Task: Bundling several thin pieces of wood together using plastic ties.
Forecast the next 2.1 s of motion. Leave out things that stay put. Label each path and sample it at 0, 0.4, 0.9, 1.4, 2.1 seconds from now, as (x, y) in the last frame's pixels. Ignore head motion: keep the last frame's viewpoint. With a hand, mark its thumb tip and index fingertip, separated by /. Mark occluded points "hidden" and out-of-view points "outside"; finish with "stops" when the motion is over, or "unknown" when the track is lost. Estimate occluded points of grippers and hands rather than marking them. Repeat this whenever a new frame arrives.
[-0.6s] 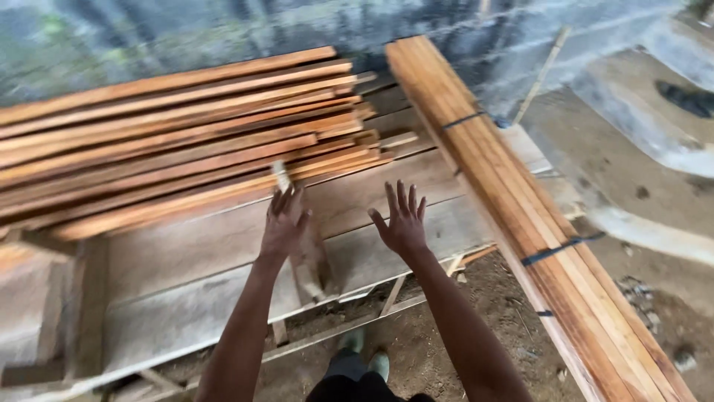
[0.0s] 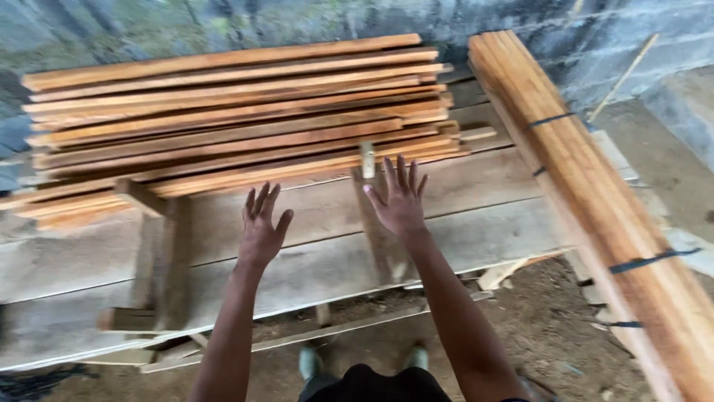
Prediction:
left hand: (293, 212)/(280, 185) (261, 217)/(249, 192) (250, 209)/(240, 186) (244, 200)/(236, 183) (227, 191)/(227, 179)
right hand: (366, 188)/(385, 155) (337, 196)/(355, 161) (334, 184)/(348, 154) (340, 166)/(339, 146) (357, 163)/(358, 155)

